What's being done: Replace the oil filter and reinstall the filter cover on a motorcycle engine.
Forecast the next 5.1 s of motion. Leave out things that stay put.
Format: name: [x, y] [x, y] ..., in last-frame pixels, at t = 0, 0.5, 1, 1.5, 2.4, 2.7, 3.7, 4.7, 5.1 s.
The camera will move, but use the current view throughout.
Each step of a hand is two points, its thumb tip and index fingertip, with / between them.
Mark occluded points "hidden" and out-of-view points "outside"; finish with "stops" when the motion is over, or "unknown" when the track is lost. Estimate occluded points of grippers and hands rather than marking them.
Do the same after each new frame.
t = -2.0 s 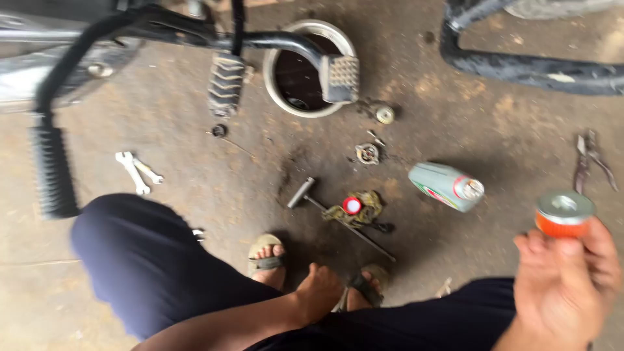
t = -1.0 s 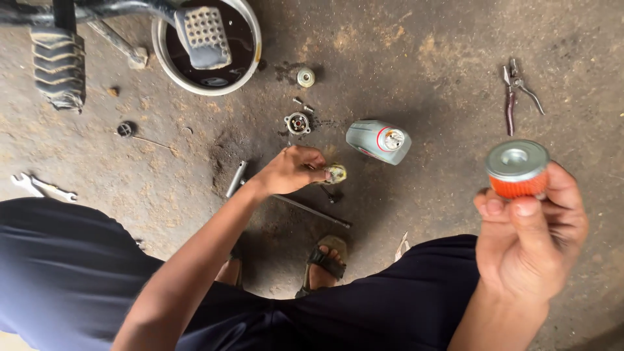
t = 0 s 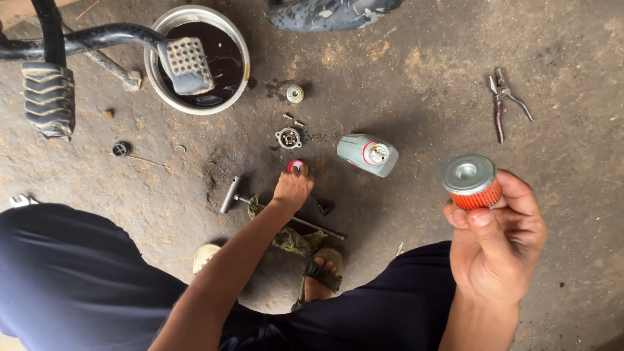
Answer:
orange oil filter: [473, 182] [476, 177] [448, 161] [397, 176] [301, 215] [290, 204] outside outside outside
small metal spring: hidden hidden hidden [310, 279] [252, 222] [248, 206] [117, 101] [131, 131] [136, 133]
left hand: [304, 186]/[304, 177] [319, 231]/[332, 228] [339, 291]/[344, 305] [298, 271]/[318, 253] [246, 230]/[218, 198] [244, 213]/[221, 175] [100, 110]/[74, 89] [111, 136]/[81, 107] [117, 139]/[87, 108]
right hand: [478, 210]/[488, 181] [482, 204]/[493, 179] [452, 186]/[468, 151] [411, 206]/[420, 172] [315, 239]/[328, 187] [300, 228]/[313, 183] outside outside outside

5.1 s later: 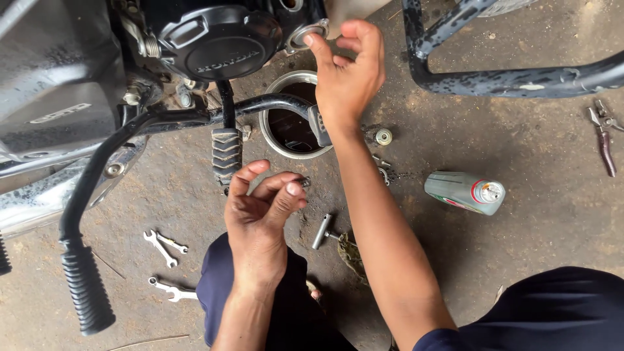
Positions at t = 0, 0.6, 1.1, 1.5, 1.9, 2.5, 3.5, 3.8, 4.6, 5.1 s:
orange oil filter: [306, 36] [307, 42] [297, 53] stops
small metal spring: [304, 182] [311, 173] [358, 197] [355, 195] [355, 195] [355, 188] [334, 135] [312, 83] [304, 75] [298, 68]
round metal filter cover: [383, 174] [383, 174] [383, 174] [377, 183] [378, 183] [399, 196] [322, 125] [283, 82] [254, 76] [235, 70]
left hand: [293, 188]/[268, 164] [300, 178]/[279, 158] [354, 199]/[345, 177] [353, 202]/[347, 174] [351, 200]/[342, 174] [345, 194]/[346, 168] [297, 145]/[292, 127] [288, 102]/[291, 94] [284, 87]/[289, 80] [278, 85]/[285, 77]
right hand: [309, 37]/[343, 28] [307, 47]/[338, 25] [376, 200]/[387, 191] [362, 195]/[381, 175] [361, 193]/[379, 175] [342, 205]/[360, 169] [325, 153]/[346, 112] [303, 104]/[321, 63] [293, 95]/[308, 57] [287, 87]/[298, 60]

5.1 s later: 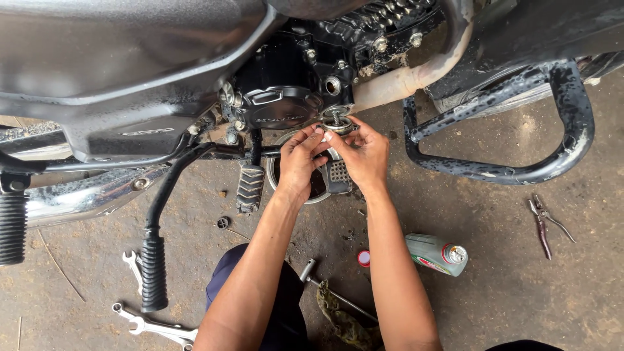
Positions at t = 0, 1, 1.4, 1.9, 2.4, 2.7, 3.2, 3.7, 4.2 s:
small metal spring: [336, 121] hidden hidden [330, 130] [330, 132] [327, 131] [325, 131] [329, 138] [327, 138]
round metal filter cover: [337, 125] [334, 119] [330, 120] [331, 130] [331, 132] [331, 132] [329, 132] [330, 138] [327, 138]
right hand: [327, 134]/[337, 115] [329, 115]/[334, 126] [330, 130]/[333, 115] [332, 137]/[344, 115] [339, 129]/[344, 121] [336, 132]/[334, 117] [331, 136]/[328, 117] [331, 113]/[329, 117] [338, 119]/[338, 118]

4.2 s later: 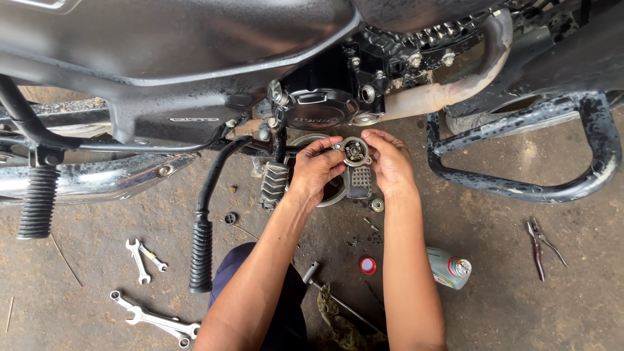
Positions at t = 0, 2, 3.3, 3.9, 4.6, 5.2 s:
small metal spring: [354, 151] [363, 160] [369, 170] hidden hidden hidden
round metal filter cover: [354, 151] [363, 160] [369, 170] [365, 157] [358, 146] [364, 145]
left hand: [342, 153]/[341, 140] [349, 160]/[350, 149] [366, 177]/[366, 159] [356, 150]/[358, 150] [351, 139]/[353, 143] [350, 138]/[352, 141]
right hand: [367, 134]/[366, 133] [337, 309]/[343, 306] [361, 187]/[376, 155] [353, 166]/[370, 145] [352, 157]/[364, 142] [353, 153]/[369, 141]

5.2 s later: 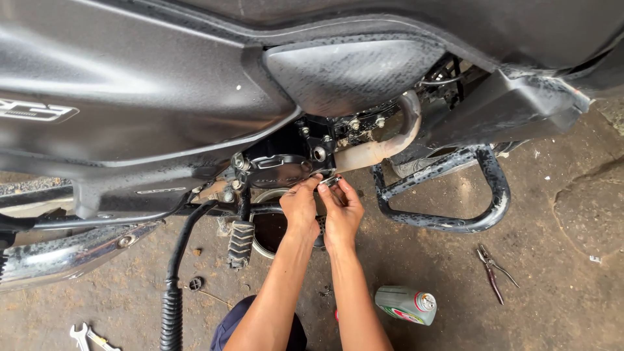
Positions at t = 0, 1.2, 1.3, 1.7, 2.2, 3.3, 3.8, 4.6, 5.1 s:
dirty olive rag: hidden hidden hidden hidden hidden hidden outside [329, 348] [336, 343]
round metal filter cover: [330, 180] [317, 176] [317, 175] [315, 174] [317, 174] [318, 175] [319, 178] [320, 173] [312, 168]
small silver bolt: [349, 251] [349, 251] [349, 251] [349, 251] [349, 251] [349, 251] [349, 251] [349, 251] [335, 244]
left hand: [316, 176]/[319, 179] [310, 185]/[301, 182] [309, 183]/[300, 181] [309, 183]/[298, 183] [310, 180]/[297, 183] [320, 181]/[300, 181] [321, 182]/[306, 189] [322, 179]/[306, 186] [313, 174]/[298, 182]
right hand: [321, 188]/[334, 177] [315, 181]/[329, 172] [317, 181]/[329, 172] [322, 180]/[331, 171] [324, 179]/[332, 171] [328, 180]/[331, 172] [339, 329]/[348, 311] [331, 348]/[332, 333] [328, 250]/[332, 247]

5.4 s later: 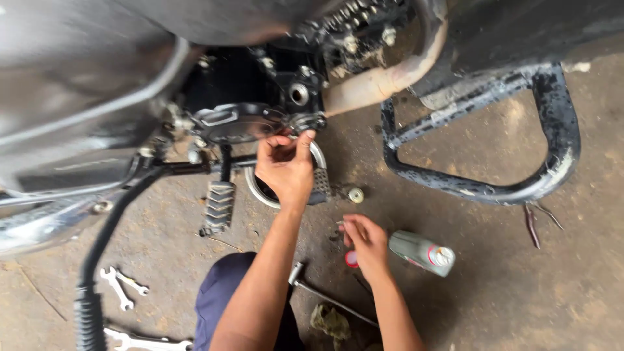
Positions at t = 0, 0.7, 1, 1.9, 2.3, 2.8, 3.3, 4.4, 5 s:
small silver bolt: [340, 223] [340, 211] [339, 202] [311, 109] [310, 111] stops
left hand: [307, 132]/[288, 140] [314, 136]/[295, 146] [311, 129]/[294, 139] [308, 128]/[291, 140] [305, 129]/[285, 147] [307, 129]/[283, 150] stops
right hand: [348, 225]/[346, 222] [342, 314]/[343, 309] [345, 219]/[347, 213] [324, 124]/[331, 118] [322, 124]/[329, 119] [324, 122]/[328, 122] [320, 125]/[328, 120] [317, 121]/[323, 125] [320, 118]/[327, 128]

